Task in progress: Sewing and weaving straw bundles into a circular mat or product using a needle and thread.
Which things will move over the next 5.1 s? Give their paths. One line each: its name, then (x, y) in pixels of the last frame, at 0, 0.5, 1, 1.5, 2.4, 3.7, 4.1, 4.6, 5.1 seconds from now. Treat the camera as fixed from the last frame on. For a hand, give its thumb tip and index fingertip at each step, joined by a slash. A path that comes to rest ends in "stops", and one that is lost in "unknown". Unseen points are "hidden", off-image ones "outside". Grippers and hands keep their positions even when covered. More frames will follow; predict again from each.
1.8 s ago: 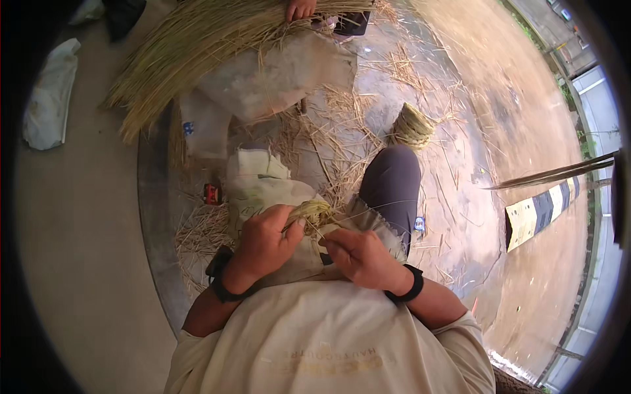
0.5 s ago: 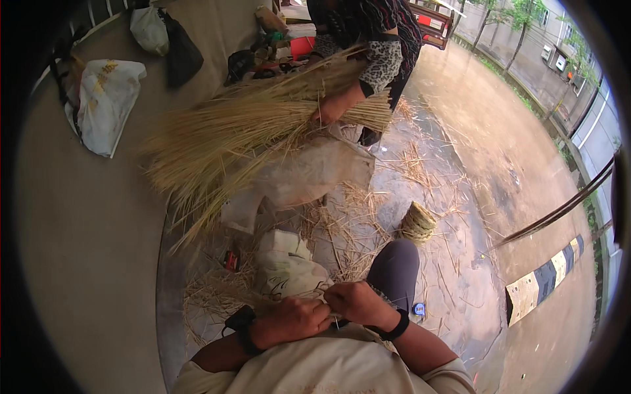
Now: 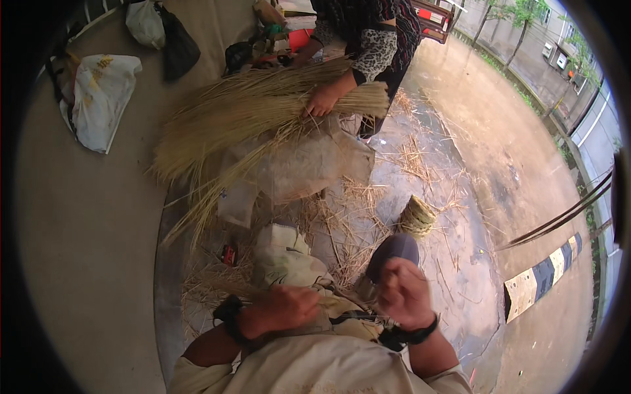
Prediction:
small coiled straw disc with loose tail: (330, 303) (214, 251) (246, 264) (321, 316) (326, 316) (318, 290) (190, 233) (165, 243) (312, 276)
metal needle with thread: hidden hidden hidden (347, 309) (338, 304) hidden hidden hidden (319, 288)
left hand: (316, 309)/(310, 303) (206, 255)/(200, 255) (237, 265)/(231, 264) (309, 315)/(321, 295) (309, 313)/(314, 303) (306, 285)/(303, 285) (180, 231)/(178, 233) (157, 243)/(158, 243) (298, 276)/(295, 272)
right hand: (402, 270)/(386, 277) (526, 274)/(524, 279) (512, 291)/(509, 288) (354, 323)/(351, 322) (343, 318)/(351, 316) (418, 293)/(409, 281) (526, 296)/(527, 290) (531, 297)/(532, 293) (333, 303)/(327, 297)

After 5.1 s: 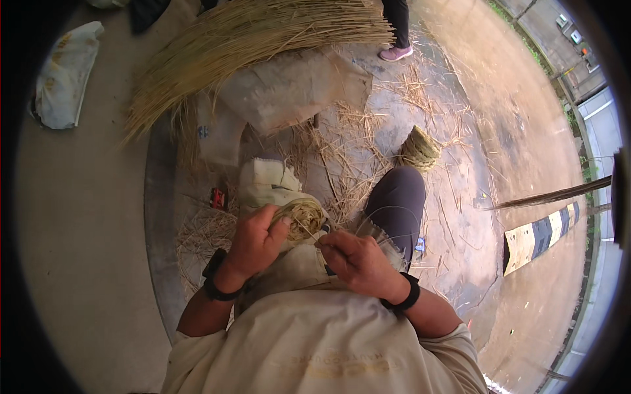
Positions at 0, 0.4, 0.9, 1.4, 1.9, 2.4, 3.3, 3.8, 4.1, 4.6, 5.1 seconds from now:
small coiled straw disc with loose tail: (303, 219) (308, 221) (318, 221) (319, 237) (324, 253) (173, 197) (306, 262) (319, 266) (314, 267) (331, 267) (330, 257)
metal needle with thread: (311, 233) hidden hidden hidden (311, 227) hidden hidden (382, 210) (322, 247) (412, 184) (494, 235)
left hand: (286, 220)/(283, 215) (290, 221)/(289, 216) (308, 235)/(302, 224) (307, 249)/(302, 240) (313, 262)/(308, 257) (164, 200)/(160, 199) (295, 258)/(289, 253) (310, 262)/(301, 254) (307, 261)/(306, 254) (314, 261)/(316, 254) (316, 256)/(319, 248)
right hand: (329, 252)/(321, 245) (331, 255)/(323, 249) (320, 245)/(323, 243) (336, 236)/(334, 231) (323, 230)/(316, 220) (502, 210)/(498, 212) (319, 262)/(310, 229) (382, 205)/(362, 212) (328, 263)/(339, 259) (385, 200)/(371, 210) (315, 312)/(303, 307)

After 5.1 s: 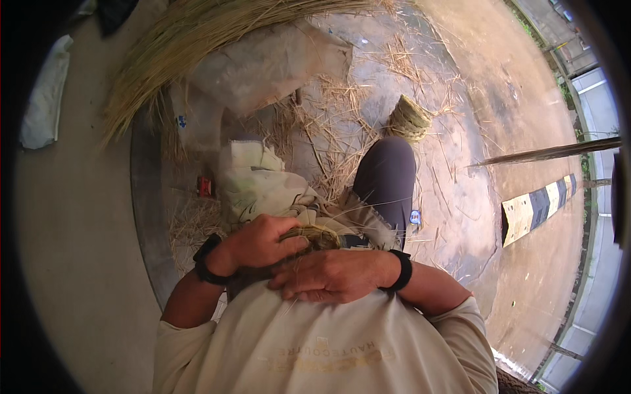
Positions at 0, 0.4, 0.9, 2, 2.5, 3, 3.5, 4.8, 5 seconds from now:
small coiled straw disc with loose tail: (317, 239) (240, 192) (113, 219) (289, 202) (295, 198) (309, 213) (329, 244) (228, 213) (304, 239)
metal needle with thread: (493, 208) (522, 228) (539, 242) (297, 220) hidden hidden hidden hidden hidden
left hand: (302, 240)/(305, 230) (226, 186)/(222, 191) (109, 220)/(111, 222) (270, 205)/(270, 195) (284, 214)/(275, 204) (293, 227)/(287, 214) (310, 252)/(303, 244) (218, 216)/(214, 207) (287, 240)/(284, 229)
right hand: (303, 301)/(290, 296) (481, 189)/(474, 174) (537, 240)/(536, 239) (313, 238)/(305, 230) (303, 231)/(301, 225) (309, 238)/(310, 239) (311, 188)/(311, 189) (486, 185)/(479, 173) (313, 234)/(296, 192)

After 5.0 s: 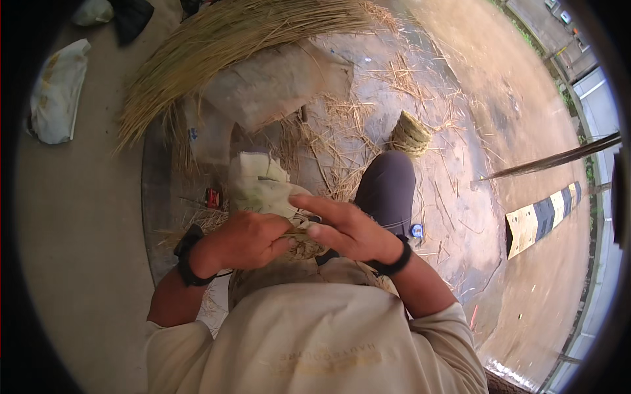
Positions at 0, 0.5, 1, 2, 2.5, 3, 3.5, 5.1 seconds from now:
small coiled straw disc with loose tail: (304, 244) (305, 251) (294, 233) (315, 257) (324, 244) (299, 224) (204, 184) (288, 218)
metal needle with thread: hidden hidden (306, 236) (319, 224) (295, 307) hidden hidden (298, 225)
left hand: (288, 244)/(286, 234) (292, 248)/(283, 241) (278, 236)/(271, 228) (300, 249)/(296, 244) (310, 245)/(308, 240) (285, 221)/(278, 223) (192, 188)/(189, 192) (268, 216)/(268, 213)
right hand: (311, 236)/(297, 199) (350, 247)/(337, 247) (316, 261)/(308, 259) (323, 248)/(327, 243) (302, 293)/(288, 286) (408, 230)/(395, 222) (500, 209)/(496, 200) (314, 243)/(314, 237)

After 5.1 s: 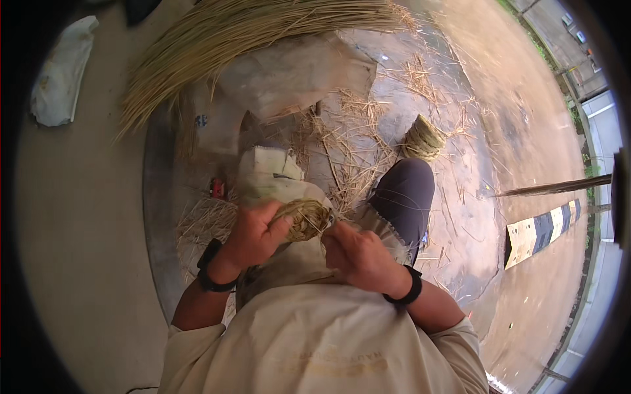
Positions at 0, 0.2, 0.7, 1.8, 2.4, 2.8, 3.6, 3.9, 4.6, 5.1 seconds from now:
small coiled straw disc with loose tail: (306, 220) (306, 219) (311, 208) (339, 252) (191, 198) (150, 219) (317, 255) (325, 256) (321, 252) (335, 240)
metal needle with thread: (317, 229) (317, 232) hidden hidden (483, 210) (447, 221) (352, 242) (384, 198) (314, 220) (341, 214)
left hand: (286, 217)/(285, 214) (292, 219)/(291, 213) (295, 220)/(291, 211) (327, 262)/(320, 254) (181, 205)/(178, 202) (144, 225)/(144, 222) (303, 252)/(290, 247) (317, 250)/(301, 244) (236, 172)/(236, 150) (291, 46)/(289, 39)
right hand: (332, 248)/(333, 242) (323, 251)/(327, 245) (322, 242)/(325, 245) (329, 201)/(325, 203) (476, 224)/(472, 216) (551, 266)/(548, 270) (359, 259)/(352, 248) (374, 206)/(348, 223) (319, 242)/(326, 236) (336, 229)/(339, 234)

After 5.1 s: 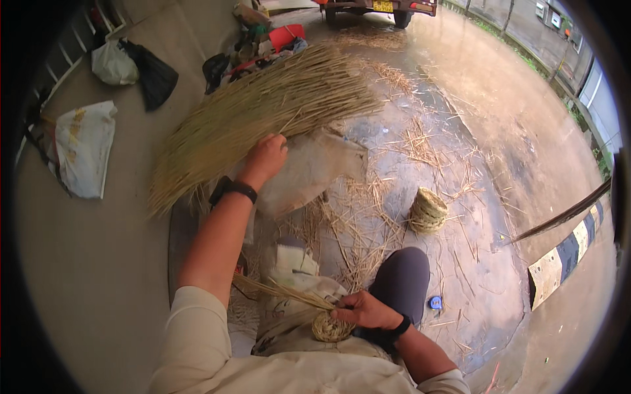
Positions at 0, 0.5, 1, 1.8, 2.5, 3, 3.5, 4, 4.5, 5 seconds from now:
small coiled straw disc with loose tail: (332, 324) (345, 314) (344, 312) (345, 313) (346, 312) (348, 314) (342, 317) (359, 314) (385, 309) (355, 318)
handful of straw stalks: hidden hidden hidden (298, 140) (298, 141) (299, 144) (270, 175) (268, 306) (286, 321) (299, 319)
left hand: (285, 149)/(283, 141) (304, 109)/(302, 103) (301, 100)/(298, 98) (305, 144)/(303, 142) (299, 144)/(300, 138) (309, 142)/(308, 135) (280, 174)/(279, 161) (276, 315)/(262, 300) (298, 329)/(287, 322) (321, 322)/(317, 311)
right hand: (333, 315)/(337, 318) (347, 305)/(351, 309) (347, 304)/(351, 309) (347, 303)/(347, 307) (348, 303)/(350, 307) (350, 304)/(352, 307) (343, 309)/(348, 308) (362, 298)/(362, 298) (393, 291)/(399, 293) (355, 313)/(366, 313)

